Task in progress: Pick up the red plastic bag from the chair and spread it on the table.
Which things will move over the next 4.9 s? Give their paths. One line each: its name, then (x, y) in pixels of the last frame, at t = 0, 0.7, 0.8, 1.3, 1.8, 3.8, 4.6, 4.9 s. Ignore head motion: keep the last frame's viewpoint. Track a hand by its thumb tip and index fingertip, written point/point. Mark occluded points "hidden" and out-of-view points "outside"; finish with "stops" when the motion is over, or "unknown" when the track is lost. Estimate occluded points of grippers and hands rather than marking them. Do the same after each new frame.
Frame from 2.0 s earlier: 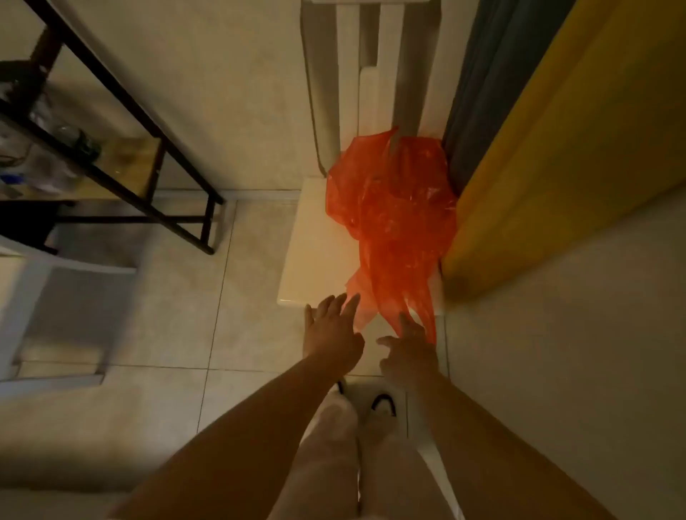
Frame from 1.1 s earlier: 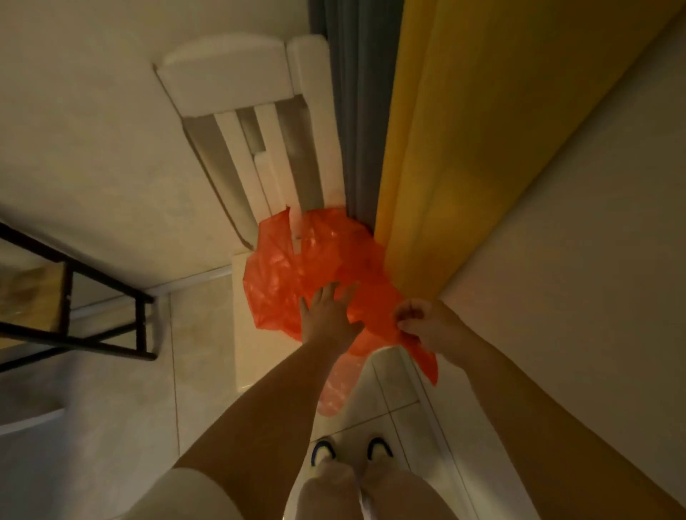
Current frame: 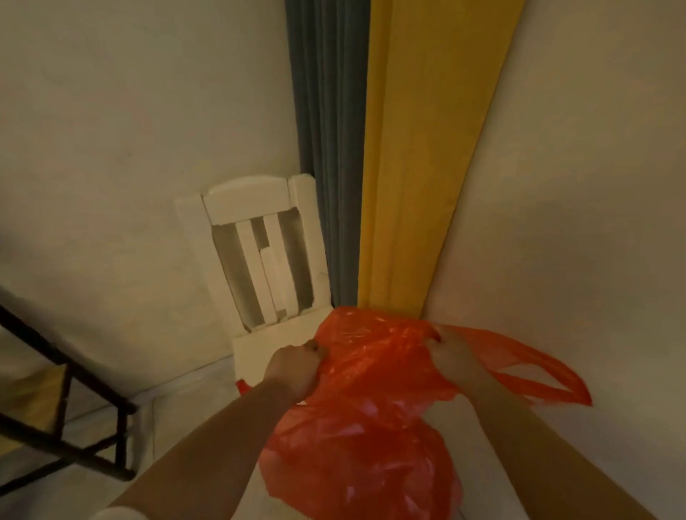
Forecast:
red plastic bag: (370, 413) outside outside hidden hidden hidden hidden hidden
left hand: (318, 366)/(324, 347) outside outside unknown
right hand: (423, 340)/(418, 328) outside outside unknown

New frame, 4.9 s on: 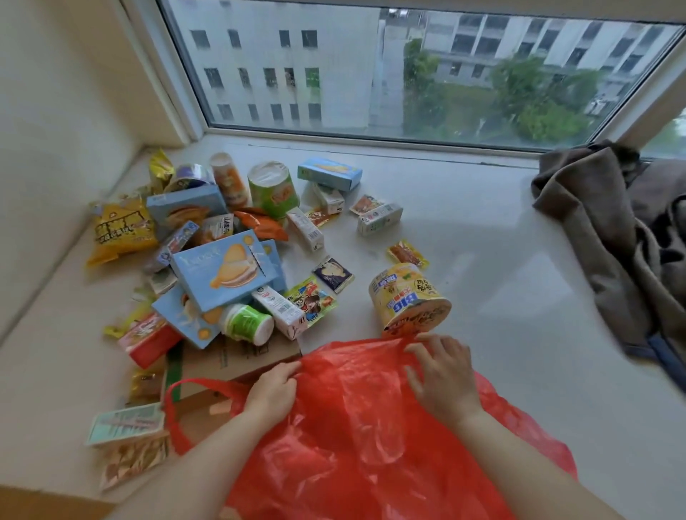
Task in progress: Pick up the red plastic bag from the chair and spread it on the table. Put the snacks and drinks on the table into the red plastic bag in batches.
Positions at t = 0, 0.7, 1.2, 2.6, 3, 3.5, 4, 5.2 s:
red plastic bag: (370, 440) (387, 459) (386, 459) (353, 451) stops
small green bottle with white lid: (247, 324) (247, 324) (247, 324) (247, 324) (257, 324) (267, 322) (311, 293) (358, 406)
white and green milk carton: (280, 311) (280, 311) (280, 311) (280, 311) (266, 296) (279, 301) (341, 270) (409, 399)
left hand: (292, 374)/(303, 359) (394, 420)/(414, 371) (373, 337)/(388, 336) (263, 327)/(250, 313) (241, 355)/(243, 314) (253, 321)/(264, 292) (319, 312)/(302, 276) (363, 420)/(353, 371)
right hand: (412, 367)/(412, 358) (443, 372)/(430, 368) (468, 415)/(436, 384) (300, 328)/(313, 323) (271, 306)/(277, 283) (285, 309)/(295, 300) (342, 289)/(351, 272) (407, 407)/(414, 378)

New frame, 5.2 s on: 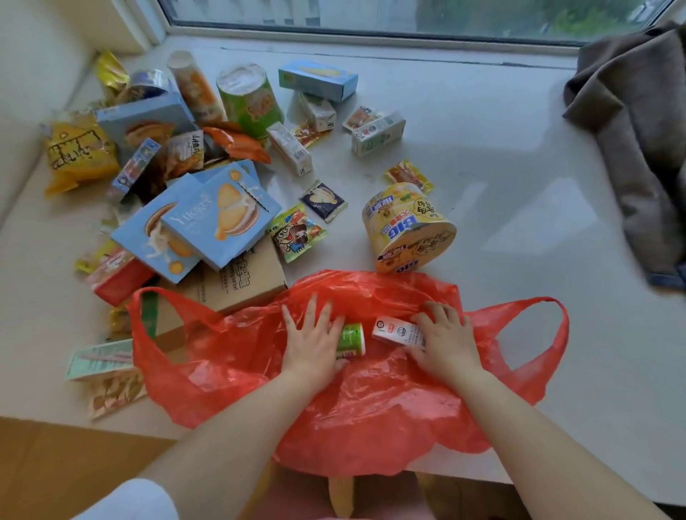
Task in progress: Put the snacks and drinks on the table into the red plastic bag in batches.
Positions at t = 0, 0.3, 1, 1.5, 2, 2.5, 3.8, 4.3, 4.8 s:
white and green milk carton: (401, 332) (417, 340) stops
light blue biscuit box: (223, 214) (223, 214) (223, 214) (223, 214) (214, 224) (233, 225) (428, 367) (446, 406) (420, 409)
light blue biscuit box: (163, 231) (163, 231) (163, 231) (163, 231) (180, 231) (191, 235) (324, 309) (312, 408) (309, 401)
left hand: (354, 354)/(343, 305) (349, 338)/(349, 309) (320, 314)/(319, 300) (185, 255)/(162, 231) (173, 229)/(152, 189) (189, 242)/(159, 215) (308, 344)/(278, 327) (301, 419)/(298, 380) (303, 394)/(290, 367)
right hand: (401, 340)/(410, 311) (366, 405)/(362, 354) (362, 358)/(363, 355) (254, 242)/(245, 214) (215, 237)/(192, 182) (213, 245)/(209, 198) (430, 355)/(441, 341) (424, 399)/(419, 365) (390, 383)/(385, 347)

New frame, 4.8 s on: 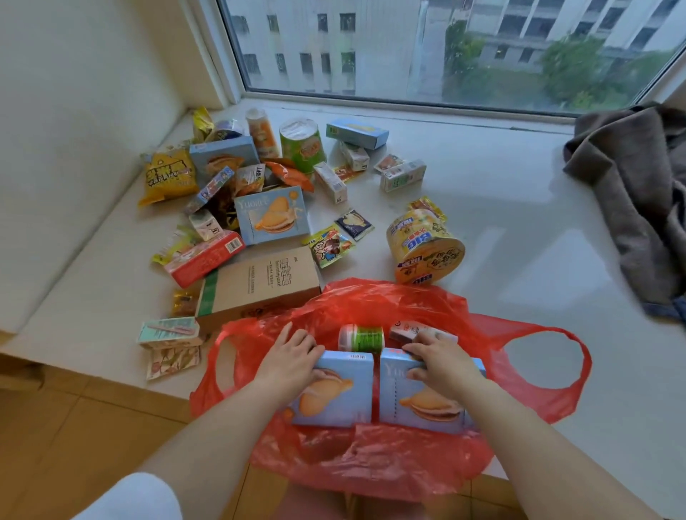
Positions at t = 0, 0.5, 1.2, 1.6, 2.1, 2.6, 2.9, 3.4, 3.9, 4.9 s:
yellow popcorn bag: (167, 175) (167, 175) (167, 175) (167, 175) (167, 175) (173, 173) (172, 170) (160, 170) (199, 168) (353, 343)
blue cartoon snack box: (211, 189) (211, 189) (211, 189) (211, 189) (211, 189) (215, 187) (215, 189) (198, 182) (230, 199) (450, 386)
left hand: (329, 368)/(318, 350) (308, 334)/(319, 313) (163, 226)/(162, 203) (158, 215)/(164, 194) (164, 205)/(169, 182) (177, 202)/(181, 172) (157, 184)/(162, 174) (133, 178)/(134, 178) (157, 178)/(158, 176) (299, 373)/(306, 370)
right hand: (403, 368)/(401, 340) (357, 311)/(351, 296) (206, 221)/(215, 205) (198, 200)/(198, 180) (200, 195)/(207, 181) (228, 200)/(228, 190) (234, 210)/(226, 191) (228, 197)/(220, 182) (263, 228)/(260, 202) (475, 441)/(477, 402)

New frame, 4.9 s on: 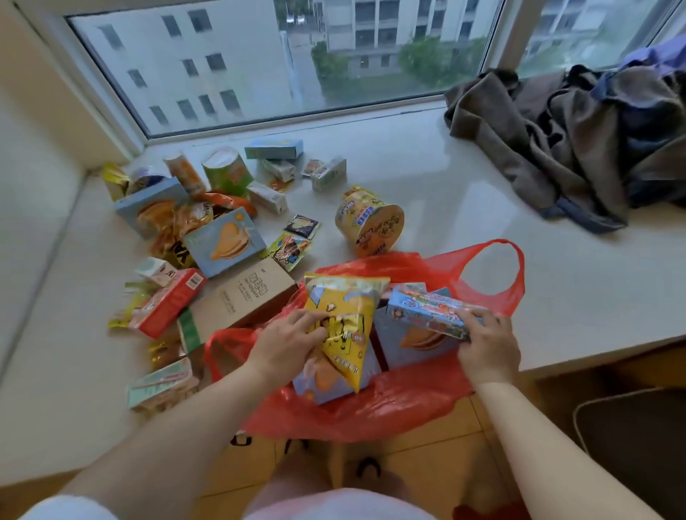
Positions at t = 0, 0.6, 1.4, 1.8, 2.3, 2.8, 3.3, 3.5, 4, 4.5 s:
yellow popcorn bag: (343, 322) (335, 351) (333, 363) stops
blue cartoon snack box: (434, 312) (399, 308) stops
bunch of orange snack packets: (161, 220) (161, 220) (161, 220) (161, 220) (161, 220) (163, 225) (171, 243) (167, 235) (173, 234) (184, 241)
bunch of orange and clear snack packets: (193, 218) (193, 218) (193, 218) (193, 218) (193, 218) (184, 224) (194, 234) (195, 228) (206, 224) (212, 246)
left hand: (310, 354)/(315, 349) (310, 365)/(326, 337) (207, 260)/(207, 237) (134, 245)/(135, 226) (175, 248)/(160, 223) (181, 248)/(170, 226) (169, 254)/(179, 238) (162, 244)/(166, 228) (176, 234)/(177, 236) (185, 245)/(182, 241)
right hand: (468, 348)/(458, 319) (414, 354)/(408, 312) (261, 260)/(269, 247) (178, 232)/(188, 221) (179, 240)/(174, 211) (183, 237)/(176, 215) (193, 239)/(188, 227) (193, 223)/(195, 218) (188, 216)/(203, 221) (197, 244)/(206, 230)

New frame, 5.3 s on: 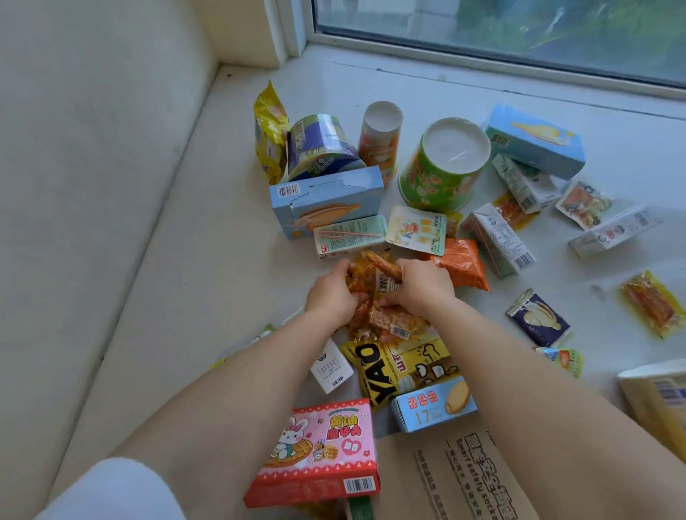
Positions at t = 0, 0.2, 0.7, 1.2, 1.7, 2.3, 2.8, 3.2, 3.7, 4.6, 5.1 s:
bunch of orange snack packets: (361, 281) (364, 264) (375, 260) (558, 425) outside outside outside stops
bunch of orange and clear snack packets: (392, 300) (401, 291) (458, 311) outside outside outside outside outside outside outside outside
left hand: (367, 290)/(352, 266) (366, 277)/(349, 260) (383, 284)/(356, 266) (590, 515)/(551, 458) outside outside outside outside outside/(513, 514) outside/(673, 511) outside
right hand: (377, 298)/(395, 281) (382, 282)/(406, 278) (440, 296)/(450, 299) outside outside outside outside outside outside outside outside

